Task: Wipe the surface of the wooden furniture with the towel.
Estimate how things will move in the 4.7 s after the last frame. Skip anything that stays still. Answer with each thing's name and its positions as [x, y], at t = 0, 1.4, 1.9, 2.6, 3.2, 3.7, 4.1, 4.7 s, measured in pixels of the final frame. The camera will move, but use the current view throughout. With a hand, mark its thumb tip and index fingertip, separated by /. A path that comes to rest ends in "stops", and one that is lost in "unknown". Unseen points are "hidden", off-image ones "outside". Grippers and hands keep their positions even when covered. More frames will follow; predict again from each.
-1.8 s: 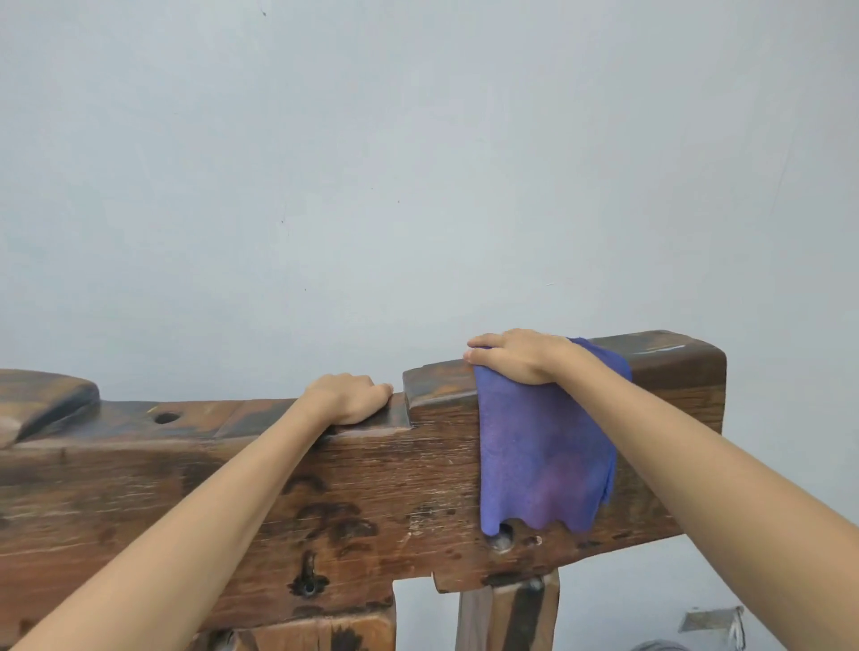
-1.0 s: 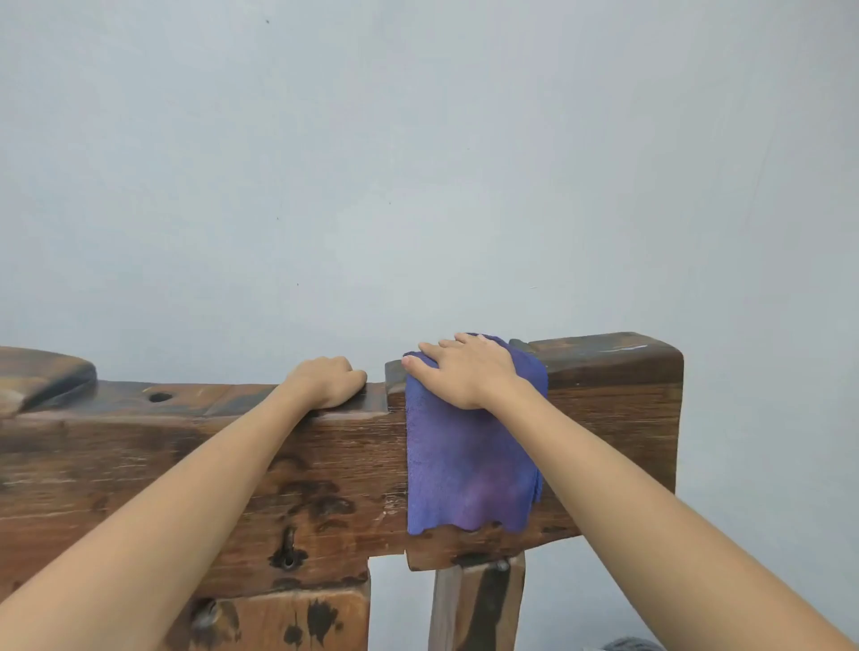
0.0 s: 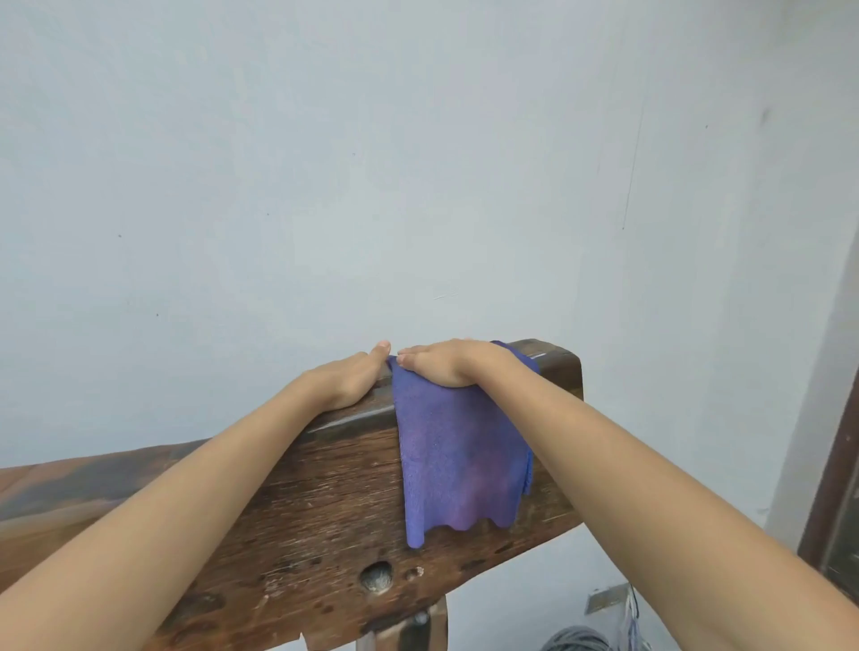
purple towel: [462, 443] [398, 466] [342, 485] [510, 433] [531, 439] [472, 439] [508, 416] [467, 445]
left hand: [393, 334]/[382, 362] [313, 313]/[350, 390] [238, 337]/[291, 383] [288, 341]/[322, 408] [301, 342]/[325, 402] [311, 354]/[312, 435] [301, 351]/[317, 430] [313, 378]/[314, 409]
right hand: [402, 353]/[402, 353] [330, 376]/[334, 339] [230, 418]/[245, 368] [436, 358]/[437, 345] [478, 348]/[474, 359] [397, 360]/[403, 355] [473, 339]/[487, 355] [428, 355]/[440, 366]

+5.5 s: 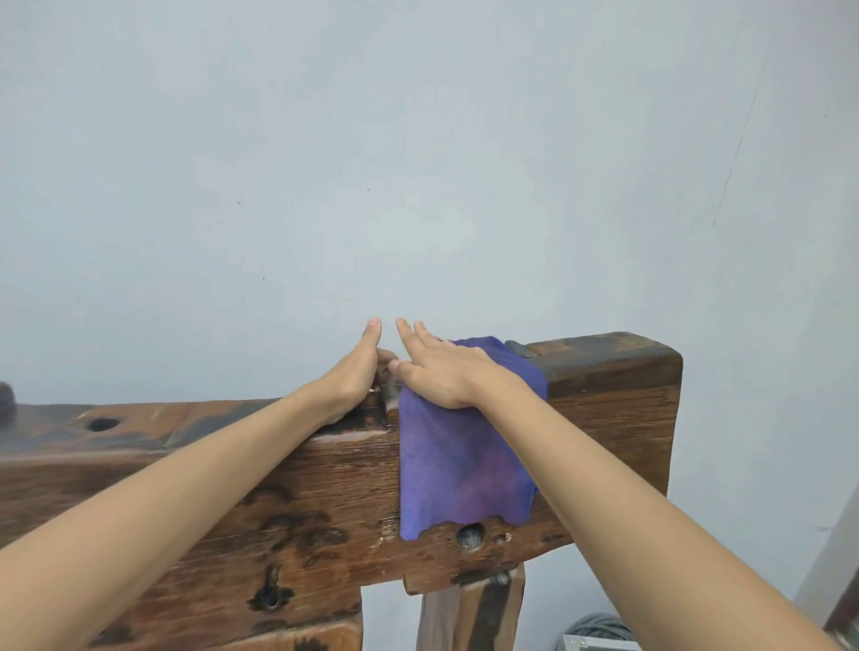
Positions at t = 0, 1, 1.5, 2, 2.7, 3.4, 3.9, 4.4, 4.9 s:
purple towel: [466, 446] [346, 481] [297, 500] [222, 513] [93, 531] outside outside outside outside
left hand: [381, 317]/[403, 389] [260, 320]/[292, 363] [197, 402]/[211, 396] [129, 408]/[155, 386] outside outside outside outside outside
right hand: [394, 361]/[399, 318] [278, 373]/[322, 372] [236, 398]/[266, 410] [153, 404]/[193, 411] [22, 418]/[51, 396] outside outside outside outside

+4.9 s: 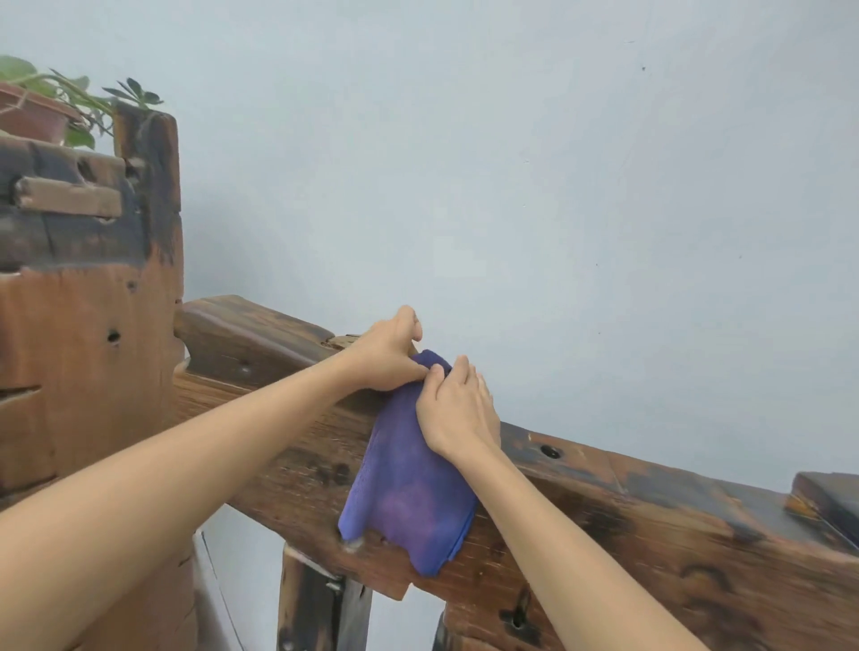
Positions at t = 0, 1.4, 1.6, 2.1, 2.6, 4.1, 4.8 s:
purple towel: [409, 472] [351, 420] [323, 411] [293, 396] [254, 376] [265, 447] [353, 506]
left hand: [424, 369]/[414, 342] [248, 265]/[257, 297] [235, 248]/[262, 286] [185, 228]/[246, 265] [179, 241]/[236, 272] [249, 323]/[265, 301] [381, 381]/[408, 371]
right hand: [442, 367]/[460, 361] [328, 327]/[343, 314] [298, 318]/[315, 313] [262, 298]/[280, 306] [205, 279]/[230, 299] [274, 398]/[224, 366] [409, 445]/[413, 434]

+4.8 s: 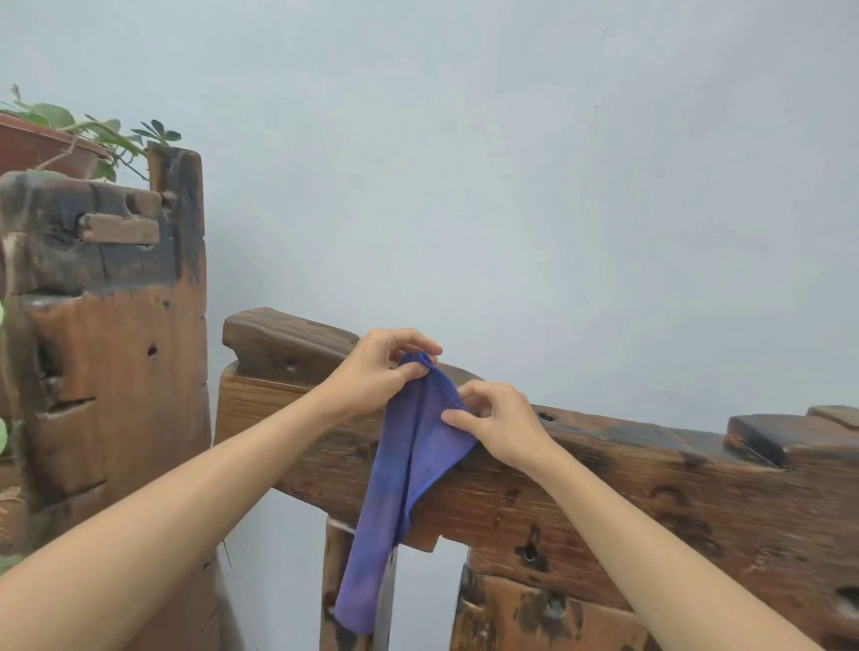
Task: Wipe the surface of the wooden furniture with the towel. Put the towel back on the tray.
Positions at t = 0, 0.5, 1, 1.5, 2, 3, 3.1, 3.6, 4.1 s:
purple towel: [405, 463] [511, 536] outside hidden hidden hidden hidden hidden hidden
left hand: [419, 365]/[440, 356] [474, 437]/[498, 417] [744, 642]/[715, 640] unknown
right hand: [443, 414]/[445, 406] [539, 445]/[538, 437] [735, 626]/[719, 616] unknown

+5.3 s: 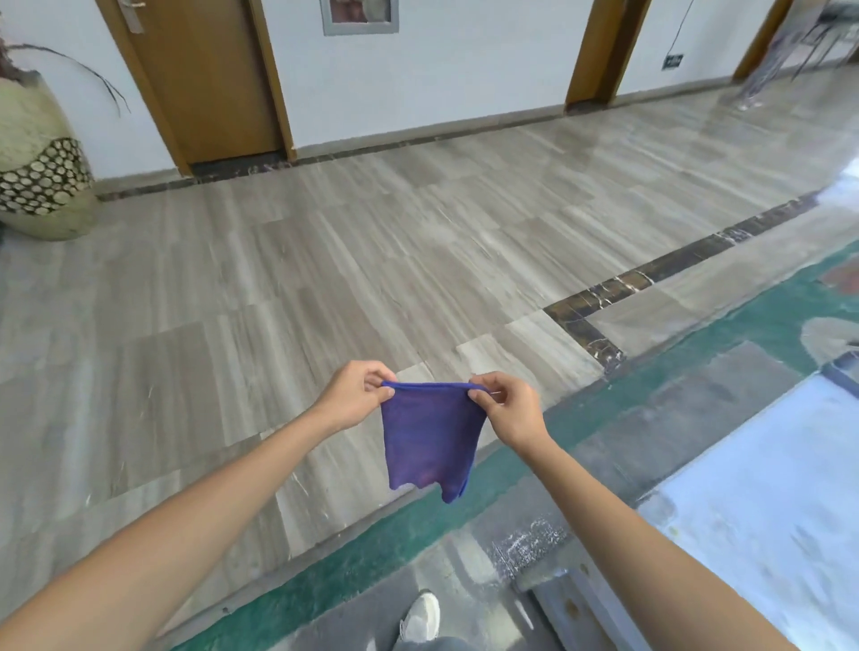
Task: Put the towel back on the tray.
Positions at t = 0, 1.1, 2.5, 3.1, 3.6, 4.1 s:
purple towel: [431, 436] [625, 332] [812, 362] [806, 370] [827, 363] [815, 462]
left hand: [386, 396]/[394, 392] [624, 309]/[607, 313] outside outside outside outside
right hand: [474, 395]/[471, 393] [666, 335]/[666, 331] outside [813, 395]/[817, 396] [813, 410]/[807, 409] outside

